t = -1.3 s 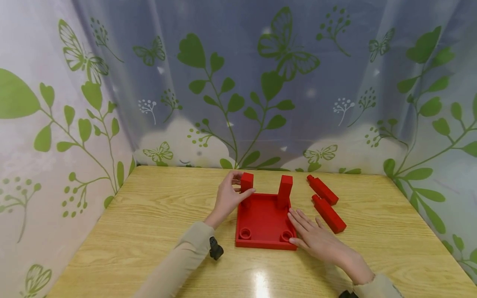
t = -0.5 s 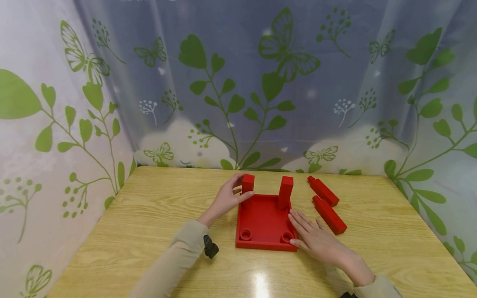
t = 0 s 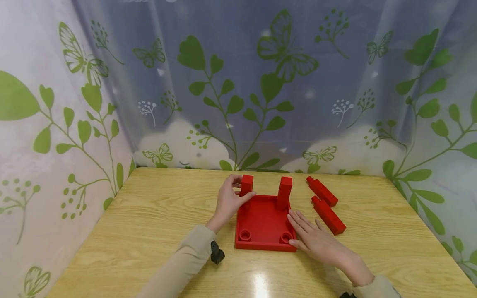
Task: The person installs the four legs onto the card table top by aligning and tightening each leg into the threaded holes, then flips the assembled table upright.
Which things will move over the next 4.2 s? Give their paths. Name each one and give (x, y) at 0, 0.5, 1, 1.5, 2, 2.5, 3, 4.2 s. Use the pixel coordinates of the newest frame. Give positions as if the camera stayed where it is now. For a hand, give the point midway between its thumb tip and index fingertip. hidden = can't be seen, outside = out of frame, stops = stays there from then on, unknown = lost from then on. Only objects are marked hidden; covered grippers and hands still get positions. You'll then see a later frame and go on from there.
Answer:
left hand: (249, 183) (247, 184) (246, 183) (248, 183) (248, 184) (243, 186) (239, 202) unknown

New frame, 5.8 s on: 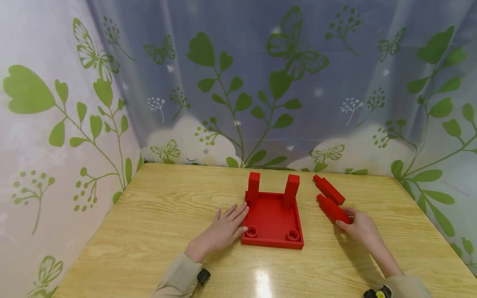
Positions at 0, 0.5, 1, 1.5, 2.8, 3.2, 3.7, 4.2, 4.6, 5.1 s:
red table leg: (334, 211) (337, 205) (329, 204) (298, 202) (253, 218) stops
right hand: (334, 212) (335, 200) (325, 196) (296, 193) (251, 207) (250, 209) (251, 209) (245, 211) (248, 210) (250, 210)

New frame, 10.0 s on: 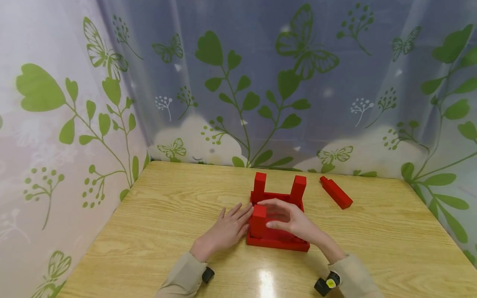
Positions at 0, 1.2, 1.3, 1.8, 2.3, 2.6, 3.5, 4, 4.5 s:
red table leg: (336, 193) (336, 193) (336, 193) (336, 192) (335, 191) (335, 191) (342, 189) (333, 199) (321, 207)
right hand: (262, 210) (325, 186) (327, 185) (333, 189) (334, 193) (336, 191) (340, 180) (332, 188) (320, 195)

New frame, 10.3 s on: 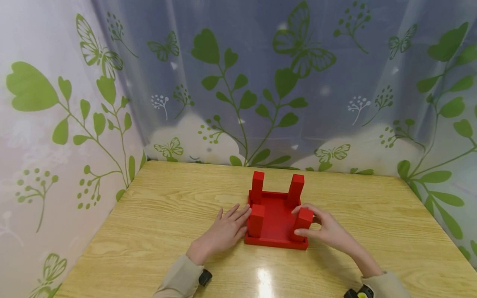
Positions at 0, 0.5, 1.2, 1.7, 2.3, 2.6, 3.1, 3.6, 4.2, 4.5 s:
right hand: (291, 218) (299, 216) (294, 217) (298, 216) (298, 217) (299, 216) (305, 201) (302, 203) (301, 212) (300, 212)

